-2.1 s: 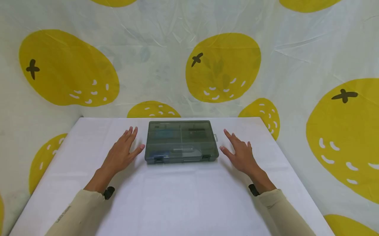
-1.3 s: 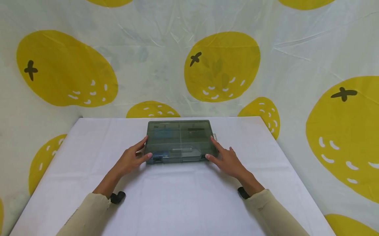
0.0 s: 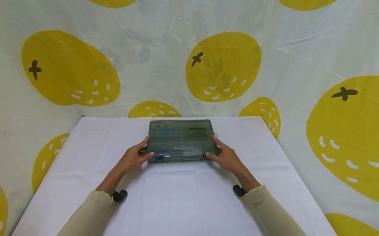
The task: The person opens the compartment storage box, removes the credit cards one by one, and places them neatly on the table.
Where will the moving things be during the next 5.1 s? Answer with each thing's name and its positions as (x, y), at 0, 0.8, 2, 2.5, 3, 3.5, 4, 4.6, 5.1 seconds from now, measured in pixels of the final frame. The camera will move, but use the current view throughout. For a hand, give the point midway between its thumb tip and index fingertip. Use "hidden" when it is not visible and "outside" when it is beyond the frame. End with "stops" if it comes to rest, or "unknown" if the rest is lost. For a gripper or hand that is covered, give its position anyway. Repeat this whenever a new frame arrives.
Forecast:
right hand: (213, 145) (213, 148) (213, 148) (212, 149) (202, 148) (188, 148) (175, 149) (168, 145) (166, 144)

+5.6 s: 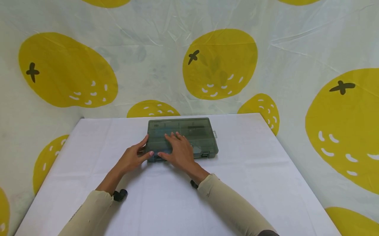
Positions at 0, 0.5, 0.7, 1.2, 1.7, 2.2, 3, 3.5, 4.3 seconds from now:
right hand: (165, 144) (165, 145) (165, 145) (164, 148) (166, 150) (180, 151) (192, 149) (194, 146) (206, 148)

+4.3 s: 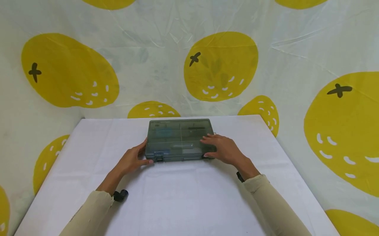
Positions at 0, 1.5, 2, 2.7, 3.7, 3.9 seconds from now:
translucent gray compartment storage box: (181, 140) (181, 136) (180, 133) (180, 130) stops
right hand: (207, 149) (221, 113) (220, 104) (218, 91) (217, 84) (217, 85)

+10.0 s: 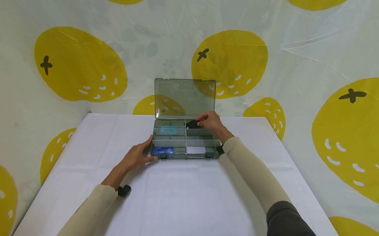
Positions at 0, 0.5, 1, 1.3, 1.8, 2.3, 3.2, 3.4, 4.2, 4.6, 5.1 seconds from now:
black credit card: (194, 125) (199, 121) (211, 116) (218, 116) (227, 118) (230, 124) (230, 128) stops
right hand: (201, 122) (209, 117) (224, 114) (230, 113) (239, 115) (242, 121) (233, 116) (226, 113) (198, 113) (188, 115) (179, 115)

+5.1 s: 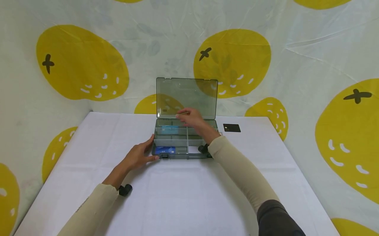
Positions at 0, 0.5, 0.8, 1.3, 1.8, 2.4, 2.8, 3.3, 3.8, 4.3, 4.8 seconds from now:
light blue credit card: (171, 130) (171, 130) (171, 130) (171, 130) (168, 129) (166, 130) (166, 129) (166, 128) (165, 127) (165, 126) (169, 122)
right hand: (180, 115) (174, 114) (172, 115) (171, 116) (167, 117) (166, 118) (167, 117) (171, 115) (173, 115) (171, 120) (177, 118)

